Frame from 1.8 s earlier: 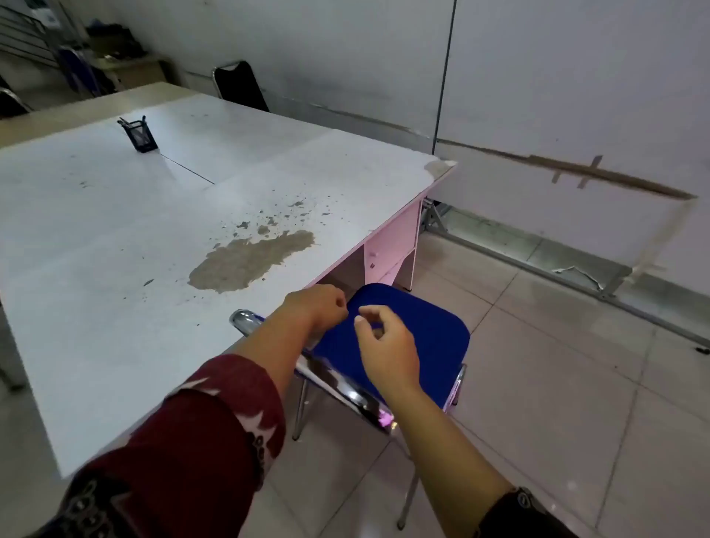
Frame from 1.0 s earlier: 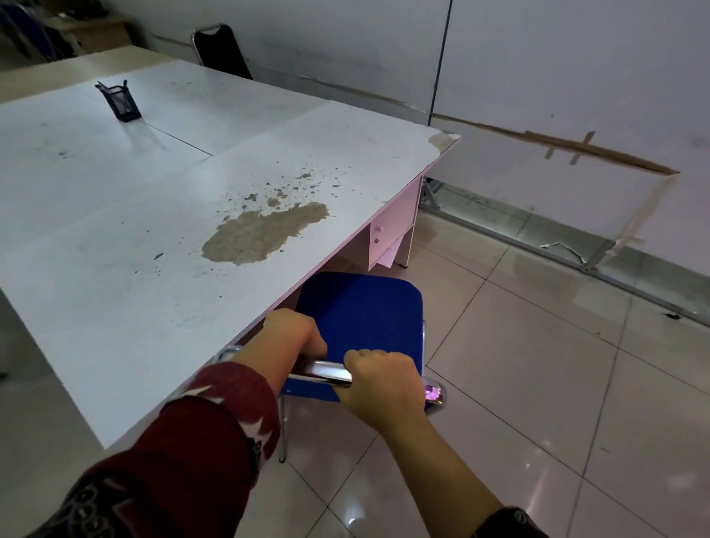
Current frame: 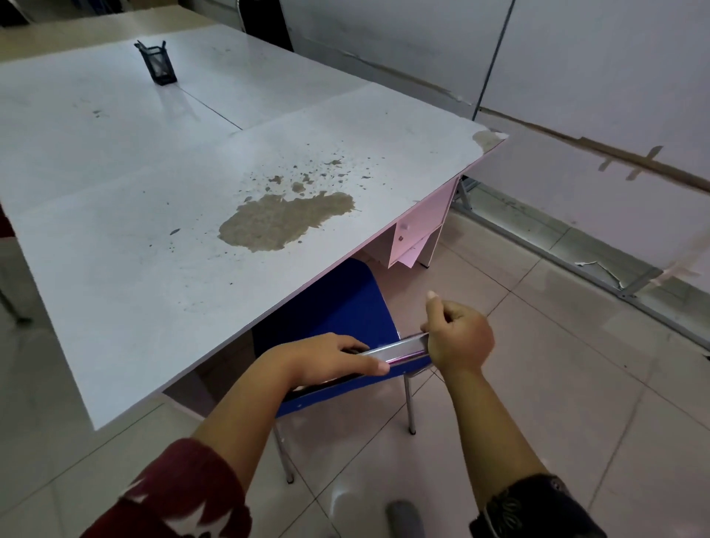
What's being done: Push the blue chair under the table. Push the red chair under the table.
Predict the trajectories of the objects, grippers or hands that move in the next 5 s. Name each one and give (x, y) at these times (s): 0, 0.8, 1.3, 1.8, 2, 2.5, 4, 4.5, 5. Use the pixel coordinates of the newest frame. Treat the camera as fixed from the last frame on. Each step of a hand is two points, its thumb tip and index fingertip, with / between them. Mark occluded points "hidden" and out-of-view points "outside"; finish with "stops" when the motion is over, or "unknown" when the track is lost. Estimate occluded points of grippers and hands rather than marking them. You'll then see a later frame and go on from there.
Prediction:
blue chair with chrome frame: (349, 338) (383, 268) (382, 261) (382, 249) (372, 261) (308, 269) hidden hidden hidden
red chair with chrome frame: (6, 225) (6, 225) (6, 225) (6, 225) (6, 225) (6, 225) (6, 225) outside outside
left hand: (392, 364)/(379, 351) (393, 278)/(364, 280) (361, 260)/(354, 262) (375, 250)/(361, 258) (370, 233)/(365, 256) (149, 229)/(150, 211) outside outside outside
right hand: (433, 293)/(425, 328) (427, 207)/(424, 230) (403, 221)/(427, 205) (408, 208)/(420, 189) (385, 211)/(376, 186) (195, 222)/(189, 201) outside outside outside

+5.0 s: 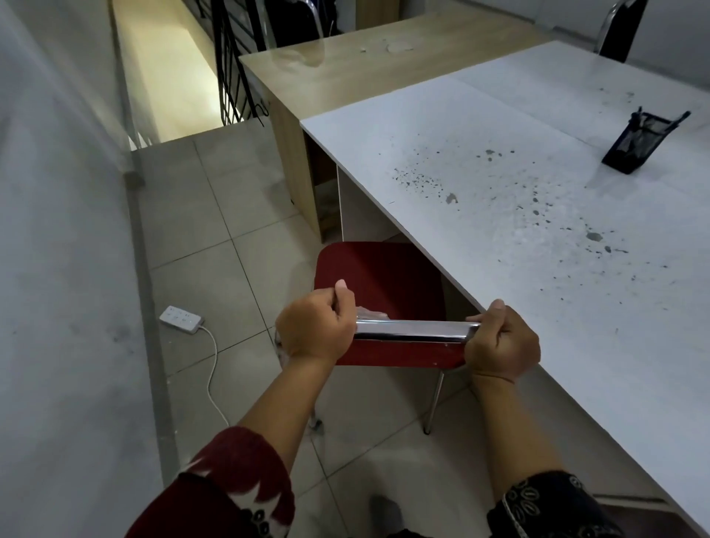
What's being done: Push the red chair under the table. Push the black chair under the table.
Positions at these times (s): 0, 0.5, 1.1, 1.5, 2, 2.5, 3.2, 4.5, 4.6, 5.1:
red chair with chrome frame: (394, 327) (355, 279) (339, 244) (334, 238) (359, 217) (356, 203) (349, 206) hidden hidden hidden
left hand: (339, 281)/(339, 323) (300, 205)/(282, 229) (304, 160)/(294, 186) (321, 180)/(326, 195) (359, 162)/(359, 180) (360, 153)/(359, 170) (355, 162)/(359, 174) (264, 30)/(268, 30) (263, 23)/(266, 23) outside
right hand: (506, 302)/(467, 316) (422, 249)/(405, 274) (372, 231)/(351, 256) (334, 202)/(339, 223) (375, 181)/(373, 211) (378, 175)/(371, 200) (384, 181)/(388, 183) (274, 30)/(285, 26) (270, 23)/(280, 19) outside

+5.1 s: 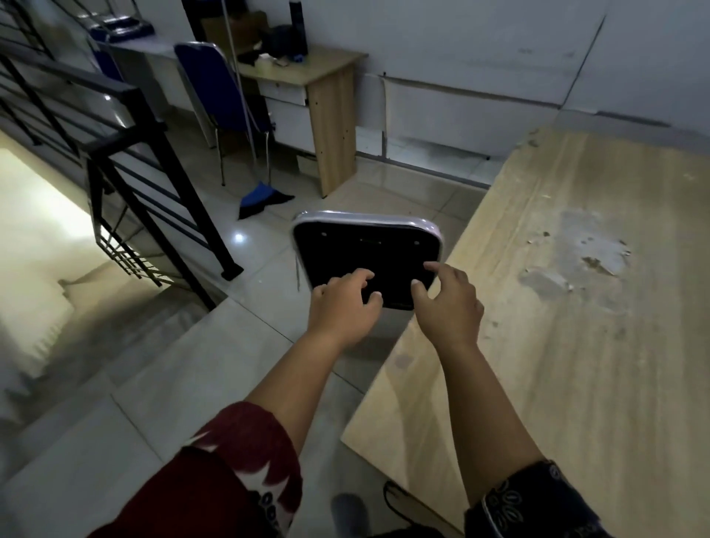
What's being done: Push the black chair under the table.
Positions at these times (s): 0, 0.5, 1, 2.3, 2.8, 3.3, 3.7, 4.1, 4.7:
black chair with chrome frame: (368, 257) (360, 238) (369, 234) (395, 168) (420, 152) (428, 148) (428, 150) (447, 148) (464, 153)
left hand: (370, 279)/(365, 261) (325, 206)/(333, 206) (343, 201)/(332, 214) (395, 128)/(383, 134) (426, 110)/(420, 123) (442, 112)/(435, 120) (438, 119)/(449, 126) (461, 118)/(465, 129) (482, 127)/(478, 137)
right hand: (413, 274)/(422, 256) (374, 210)/(385, 210) (389, 196)/(388, 219) (403, 144)/(384, 150) (427, 132)/(411, 132) (433, 129)/(414, 130) (429, 125)/(436, 137) (452, 126)/(439, 140) (474, 133)/(460, 147)

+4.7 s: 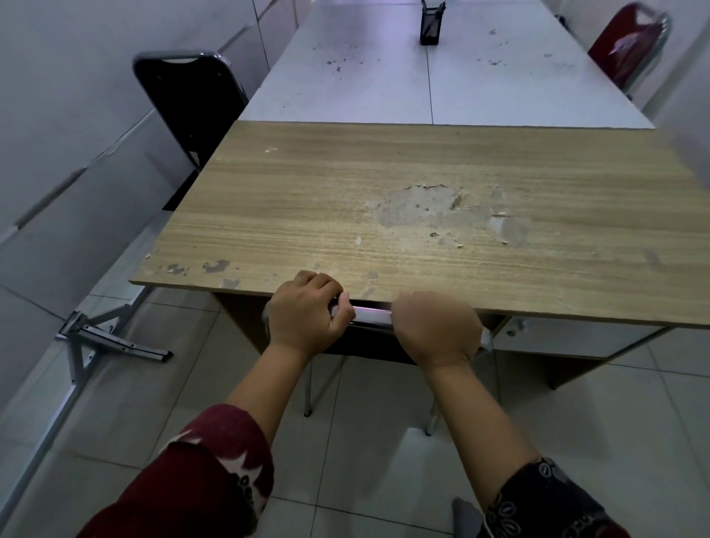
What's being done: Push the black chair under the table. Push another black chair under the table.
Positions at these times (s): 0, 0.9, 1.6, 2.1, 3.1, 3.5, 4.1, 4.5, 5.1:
black chair with chrome frame: (193, 105) (193, 105) (193, 105) (193, 105) (193, 105) (195, 86) (211, 96) (215, 89) (223, 71)
left hand: (344, 293)/(335, 310) (334, 288)/(321, 313) (221, 257)/(225, 242) (75, 182)/(86, 176) (113, 83)/(112, 67) (140, 49)/(138, 38) (153, 44)/(153, 58) (161, 37)/(160, 51) (174, 13)/(174, 28)
right hand: (409, 292)/(414, 322) (403, 289)/(410, 318) (277, 240)/(280, 230) (137, 162)/(144, 157) (141, 91)/(155, 80) (173, 48)/(185, 40) (201, 39)/(205, 61) (207, 32)/(209, 52) (218, 16)/(214, 31)

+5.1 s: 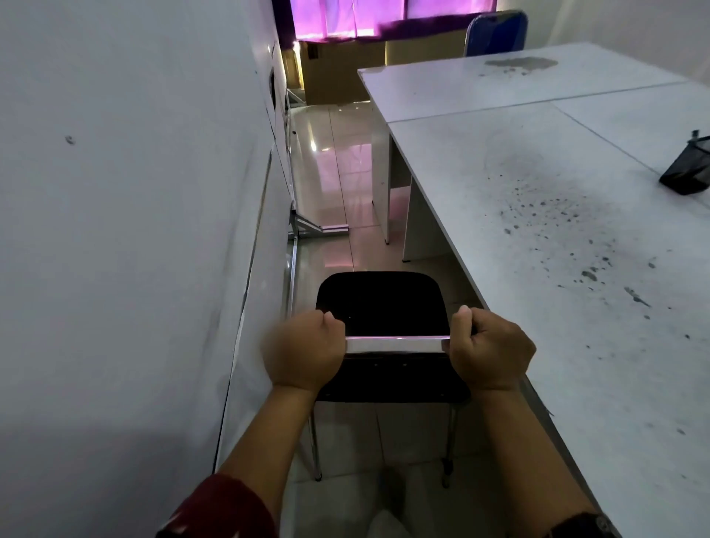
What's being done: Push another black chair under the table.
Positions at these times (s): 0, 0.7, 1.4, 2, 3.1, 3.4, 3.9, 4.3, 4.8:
black chair with chrome frame: (394, 349) (364, 274) (350, 270) (353, 264) (361, 252) (351, 247) (351, 237) (351, 234) (369, 228)
left hand: (326, 309)/(323, 341) (305, 199)/(302, 230) (296, 184)/(293, 210) (293, 191)/(294, 193) (323, 183)/(304, 165) (328, 174)/(313, 155) (329, 192)/(327, 180) (322, 179)/(322, 169) (349, 172)/(341, 156)
right hand: (465, 303)/(459, 340) (361, 233)/(397, 244) (349, 245)/(348, 224) (336, 243)/(344, 223) (335, 207)/(350, 210) (317, 210)/(342, 201) (319, 213)/(329, 189) (311, 197)/(326, 177) (338, 196)/(346, 176)

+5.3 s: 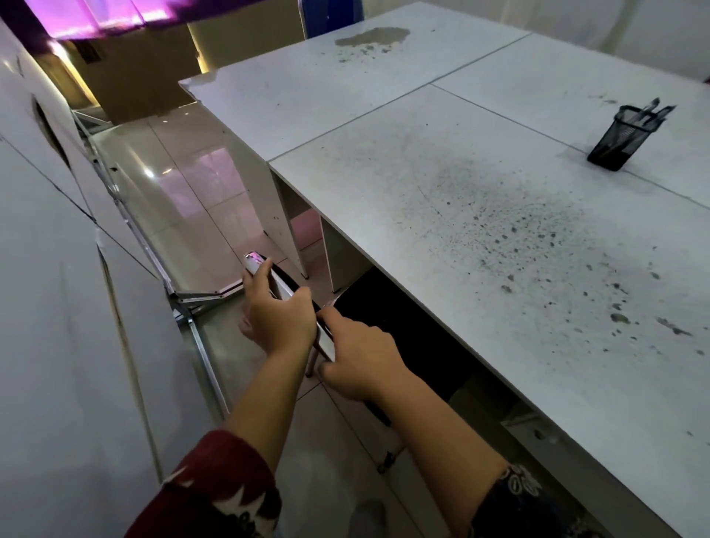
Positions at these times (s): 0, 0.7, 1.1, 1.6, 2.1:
black chair with chrome frame: (331, 327) (368, 295) (377, 290) (362, 276) (372, 284)
left hand: (296, 292)/(272, 259) (352, 247)/(360, 251) (365, 233)/(365, 229) (337, 221)/(330, 203) (362, 237)/(365, 229)
right hand: (318, 358)/(314, 316) (357, 305)/(360, 275) (374, 296)/(380, 260) (375, 306)/(383, 280) (386, 295)/(384, 278)

